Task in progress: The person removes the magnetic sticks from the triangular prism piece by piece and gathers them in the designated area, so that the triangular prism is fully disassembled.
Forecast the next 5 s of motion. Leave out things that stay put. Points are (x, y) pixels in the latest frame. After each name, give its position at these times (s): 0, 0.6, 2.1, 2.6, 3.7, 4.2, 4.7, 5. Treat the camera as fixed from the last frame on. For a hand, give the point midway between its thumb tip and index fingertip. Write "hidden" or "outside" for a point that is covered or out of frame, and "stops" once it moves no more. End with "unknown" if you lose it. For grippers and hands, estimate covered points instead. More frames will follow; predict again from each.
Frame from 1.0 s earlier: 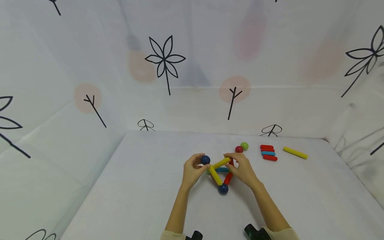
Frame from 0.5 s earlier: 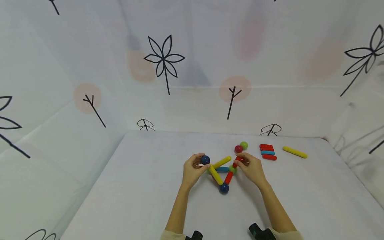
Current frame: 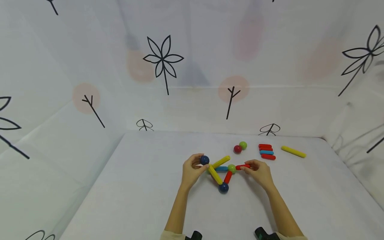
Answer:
magnetic stick-and-ball structure: (217, 175) (216, 179) (214, 184) stops
red magnetic stick: (243, 167) (241, 168) (249, 161) (269, 164) (269, 161) stops
long yellow magnetic stick: (221, 161) (219, 166) (212, 174) stops
red magnetic stick: (228, 177) (228, 181) (222, 182) stops
green magnetic ball: (232, 169) (229, 171) (219, 172) (219, 172) (219, 172) (219, 172) (219, 172) hidden
dark blue magnetic ball: (205, 160) (203, 168) (202, 184) stops
left hand: (212, 161) (208, 166) (222, 171) (223, 171) (222, 171) (221, 171) (211, 170) (206, 173)
right hand: (250, 166) (247, 167) (257, 161) (279, 164) (283, 162) (251, 161) (222, 165) (220, 170)

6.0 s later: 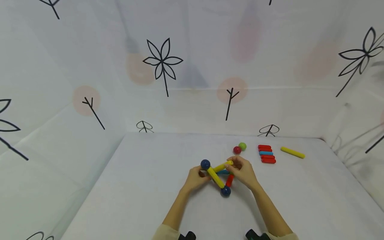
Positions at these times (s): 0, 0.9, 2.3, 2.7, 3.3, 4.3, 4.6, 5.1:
long yellow magnetic stick: (223, 166) (223, 161) (295, 156) stops
dark blue magnetic ball: (205, 164) (204, 168) (204, 168) (204, 168) (204, 168) (204, 168) (203, 167) (202, 157)
left hand: (217, 174) (217, 174) (217, 174) (217, 175) (216, 175) (223, 191) (225, 192) (221, 185)
right hand: (232, 164) (236, 163) (310, 160) unknown

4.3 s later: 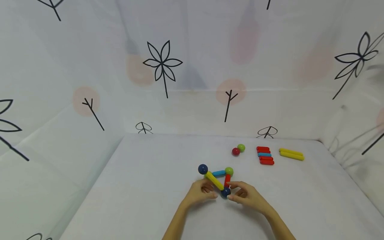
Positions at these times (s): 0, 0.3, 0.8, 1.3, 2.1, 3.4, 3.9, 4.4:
magnetic stick-and-ball structure: (216, 180) (215, 179) (212, 174) (213, 174) (214, 173) (212, 171) (213, 171) (208, 169)
red magnetic stick: (227, 180) (227, 179) (222, 181) (221, 184) (218, 185) (218, 187) (222, 184) (233, 183)
green magnetic ball: (229, 171) (229, 171) (229, 175) (231, 179) (230, 184) hidden hidden (221, 188)
dark blue magnetic ball: (203, 169) (202, 168) (201, 158) (204, 155) (209, 153) (210, 153) (210, 153) (200, 152)
left hand: (221, 192) (224, 193) (220, 186) (218, 186) (215, 184) (214, 185) (214, 186) (209, 182)
right hand: (234, 191) (229, 193) (223, 191) (233, 180) (232, 185) (220, 188) (226, 186) (233, 185)

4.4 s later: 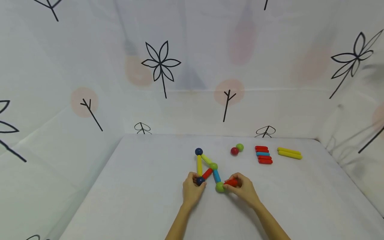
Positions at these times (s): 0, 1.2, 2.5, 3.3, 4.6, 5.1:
red magnetic stick: (232, 183) (226, 186) (270, 171) (265, 165) stops
green magnetic ball: (220, 187) (214, 185) (213, 186) (213, 186) (220, 184) (228, 184)
left hand: (208, 181) (223, 187) (221, 187) (221, 187) (209, 176) (206, 180)
right hand: (232, 184) (231, 187) (279, 172) (276, 166) (222, 182) (229, 183)

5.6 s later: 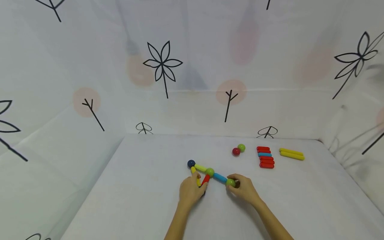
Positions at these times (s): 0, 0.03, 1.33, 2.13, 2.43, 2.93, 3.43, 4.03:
green magnetic ball: (230, 183) (230, 183) (233, 181) (248, 167) (245, 162) (242, 157) (249, 159) (249, 159)
left hand: (209, 182) (209, 181) (226, 183) (203, 181) (204, 182) stops
right hand: (234, 184) (233, 184) (236, 183) (253, 167) (251, 161) (251, 158) (252, 159) (250, 164)

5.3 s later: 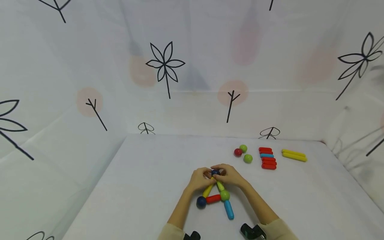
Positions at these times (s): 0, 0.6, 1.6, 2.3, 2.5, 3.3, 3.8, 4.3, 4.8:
magnetic stick-and-ball structure: (216, 195) (218, 194) (217, 195) (217, 195) (217, 195) (217, 195) (217, 194) (216, 185) (215, 180)
dark blue magnetic ball: (215, 173) (218, 170) (223, 165) (240, 159) stops
left hand: (220, 177) (221, 173) (221, 174) (212, 181) (211, 183) (212, 199) (213, 197) (213, 190) (210, 184)
right hand: (218, 173) (221, 171) (226, 165) (245, 158) (245, 158) (229, 193) (227, 196) (229, 186) (236, 191)

